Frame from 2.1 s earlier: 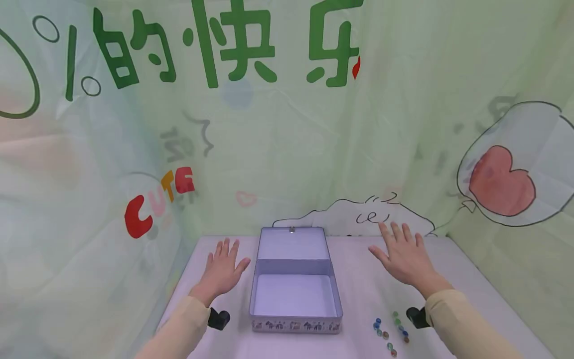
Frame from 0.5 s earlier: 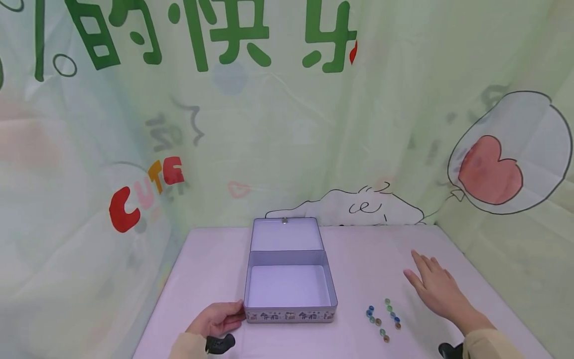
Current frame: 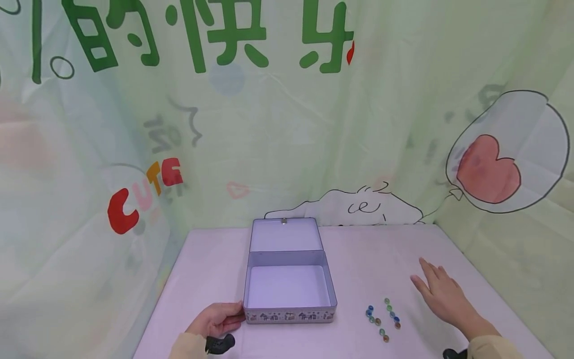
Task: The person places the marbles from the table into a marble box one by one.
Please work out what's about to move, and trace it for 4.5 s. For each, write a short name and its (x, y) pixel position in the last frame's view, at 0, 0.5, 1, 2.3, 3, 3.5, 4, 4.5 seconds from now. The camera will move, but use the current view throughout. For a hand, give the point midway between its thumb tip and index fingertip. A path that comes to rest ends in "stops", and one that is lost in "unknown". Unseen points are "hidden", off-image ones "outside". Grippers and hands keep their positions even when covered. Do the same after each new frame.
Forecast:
green glass marble: (387, 300) (387, 300) (387, 300) hidden (304, 274) (291, 297) stops
right hand: (429, 266) (418, 288) (404, 298) unknown

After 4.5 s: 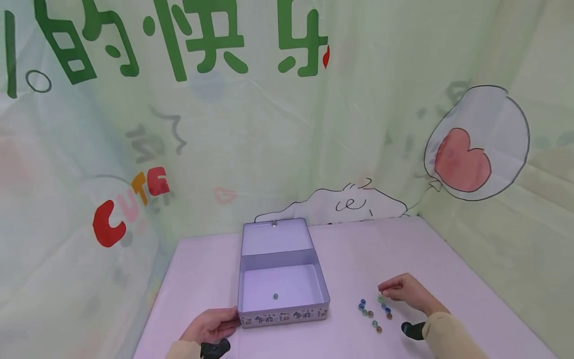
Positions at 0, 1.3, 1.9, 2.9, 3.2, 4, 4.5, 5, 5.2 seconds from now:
green glass marble: (380, 299) (349, 267) (293, 261) (293, 288) stops
teal glass marble: (384, 305) (384, 305) (384, 305) (384, 305) (384, 305) (384, 305) (382, 294) (350, 273) (321, 266)
right hand: (392, 290) (358, 264) (304, 257) (354, 256) (391, 268) (390, 301) (392, 289) (358, 268) (331, 261)

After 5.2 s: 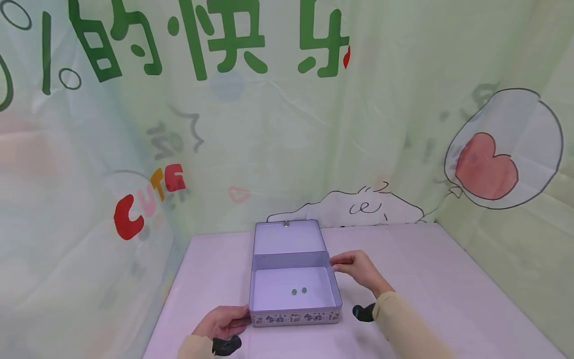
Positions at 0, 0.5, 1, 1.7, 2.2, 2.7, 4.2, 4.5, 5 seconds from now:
teal glass marble: (335, 269) (307, 269) (308, 287) stops
dark blue glass marble: (402, 318) (402, 318) (402, 318) (402, 318) (402, 318) (402, 316) (304, 273) (290, 293) (290, 293)
right hand: (345, 265) (319, 259) (329, 257) (409, 281) (414, 311) (413, 314) (317, 268) (321, 268) (357, 272)

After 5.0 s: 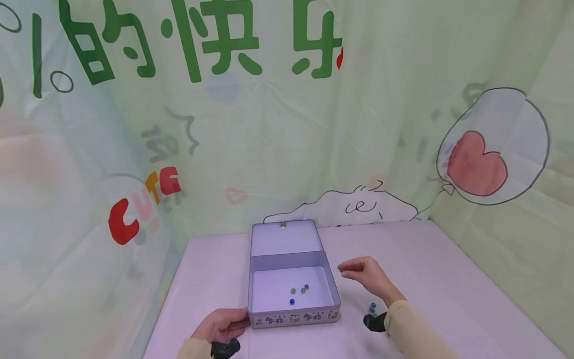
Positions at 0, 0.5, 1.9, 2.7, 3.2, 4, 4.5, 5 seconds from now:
amber glass marble: (400, 320) (400, 320) (394, 295) (303, 273) (285, 290) stops
right hand: (354, 271) (409, 288) (406, 293) (322, 272) (317, 272) (377, 274) (384, 293) (383, 302)

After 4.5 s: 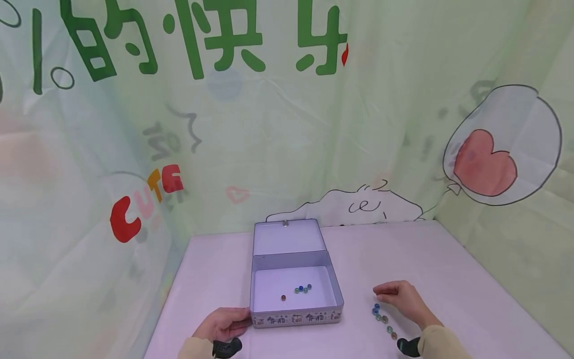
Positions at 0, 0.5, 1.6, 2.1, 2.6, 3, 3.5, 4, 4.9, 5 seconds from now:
blue glass marble: (377, 306) (375, 305) (359, 277) (314, 276) (286, 303) stops
blue swirled glass marble: (375, 311) (375, 311) (375, 311) (375, 311) (375, 311) (375, 311) (375, 311) (375, 311) (359, 327) (360, 327)
right hand: (388, 294) (387, 303) (370, 272) (326, 267) (323, 269) (330, 269) (380, 277) (381, 297) (372, 319) (372, 318)

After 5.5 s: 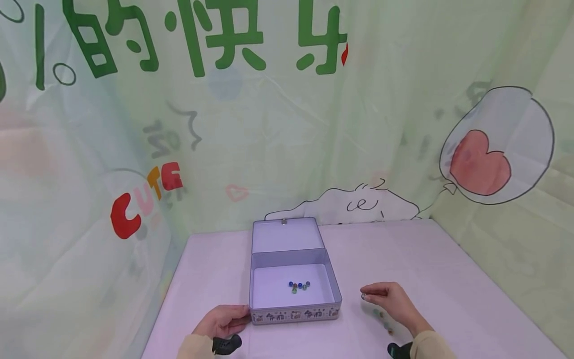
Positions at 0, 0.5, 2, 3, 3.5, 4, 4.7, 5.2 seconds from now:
blue swirled glass marble: (363, 296) (344, 280) (269, 290) stops
brown-green glass marble: (381, 315) (381, 315) (381, 315) (381, 315) (381, 315) (381, 315) (388, 307) (382, 277)
right hand: (375, 295) (357, 277) (317, 264) (398, 277) (395, 303) (392, 311) (398, 304) (393, 276)

